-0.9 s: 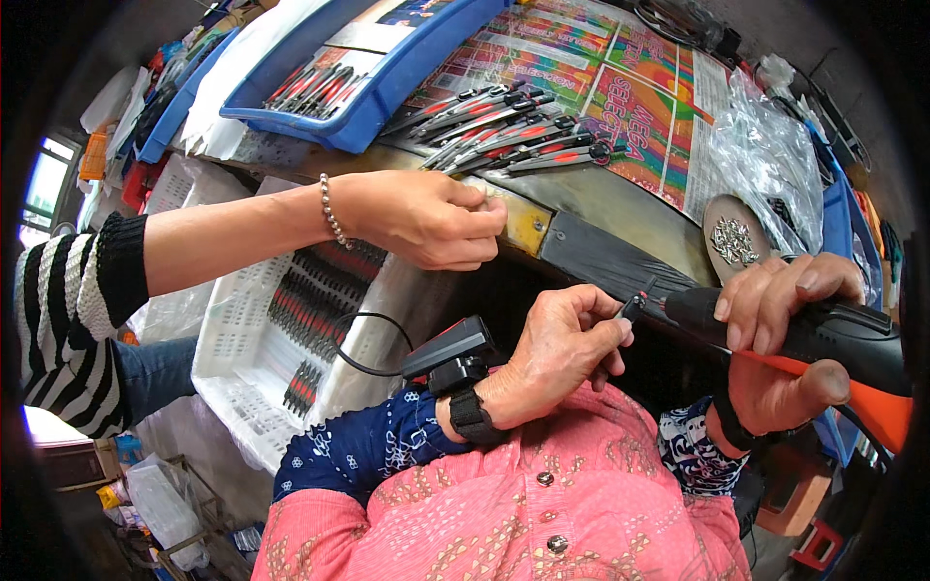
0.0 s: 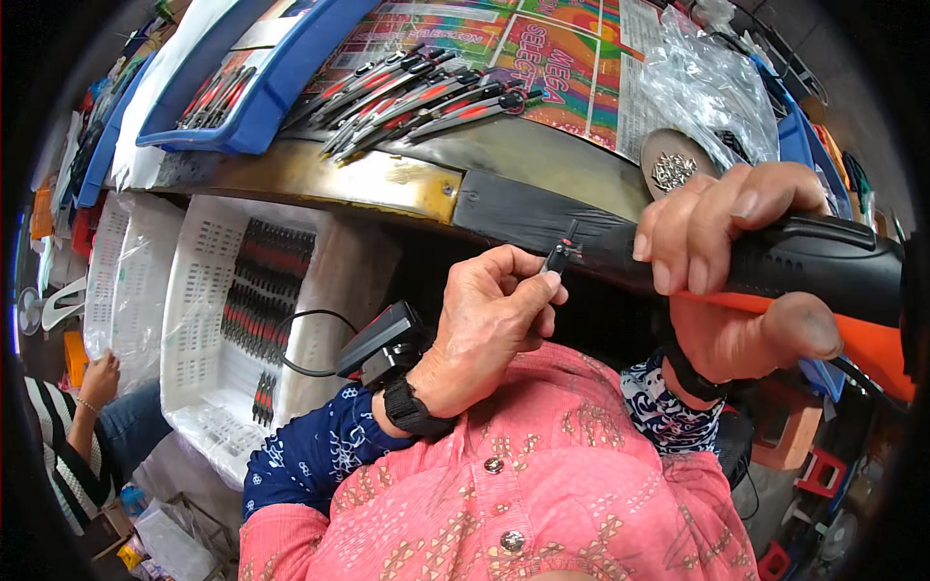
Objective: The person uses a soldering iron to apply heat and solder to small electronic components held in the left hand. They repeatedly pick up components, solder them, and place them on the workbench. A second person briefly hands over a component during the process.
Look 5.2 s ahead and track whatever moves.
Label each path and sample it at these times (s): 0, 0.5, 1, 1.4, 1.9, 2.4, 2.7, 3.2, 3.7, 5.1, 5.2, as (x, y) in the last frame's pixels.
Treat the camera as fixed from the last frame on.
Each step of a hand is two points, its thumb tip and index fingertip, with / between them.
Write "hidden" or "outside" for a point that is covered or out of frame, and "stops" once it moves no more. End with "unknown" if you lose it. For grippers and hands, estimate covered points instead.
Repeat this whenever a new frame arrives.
black, grey and red drawing compass: (554, 266) (555, 263) (556, 264) (556, 265) (557, 263) (556, 262) (556, 262) (556, 262) hidden (403, 89) hidden

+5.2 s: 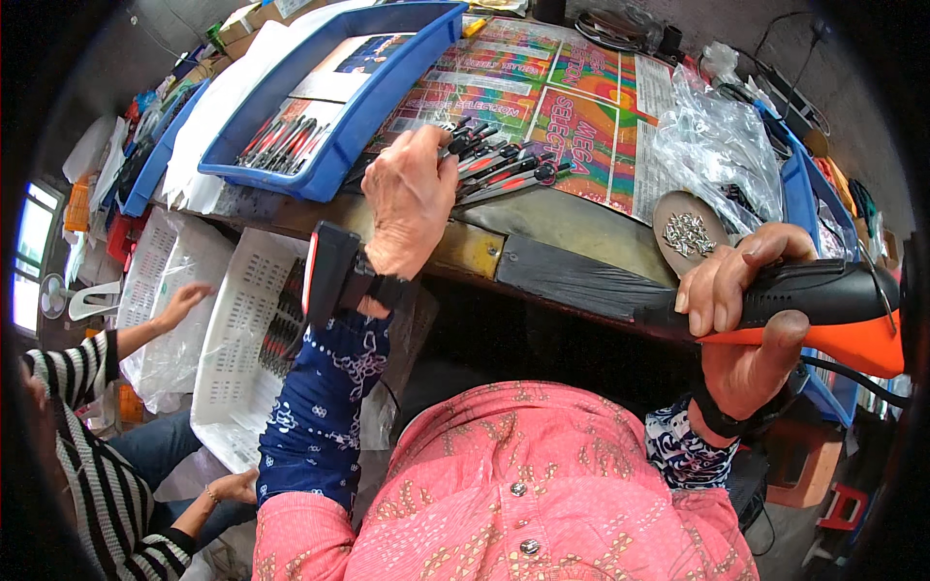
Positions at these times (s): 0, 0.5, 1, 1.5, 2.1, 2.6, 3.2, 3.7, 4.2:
orange and black electric tool: (792, 308) (781, 324) (808, 335) (897, 353) hidden outside outside (707, 3) (693, 4)
left hand: (451, 156)/(443, 141) (449, 204)/(450, 198) (450, 216)/(445, 218) (666, 247)/(671, 242) (672, 270)/(682, 262) (640, 298)/(650, 273) (646, 306)/(659, 272) (645, 309)/(658, 273) (643, 315)/(655, 278)
right hand: (795, 330)/(752, 230) (799, 345)/(763, 256) (798, 357)/(780, 268) unknown

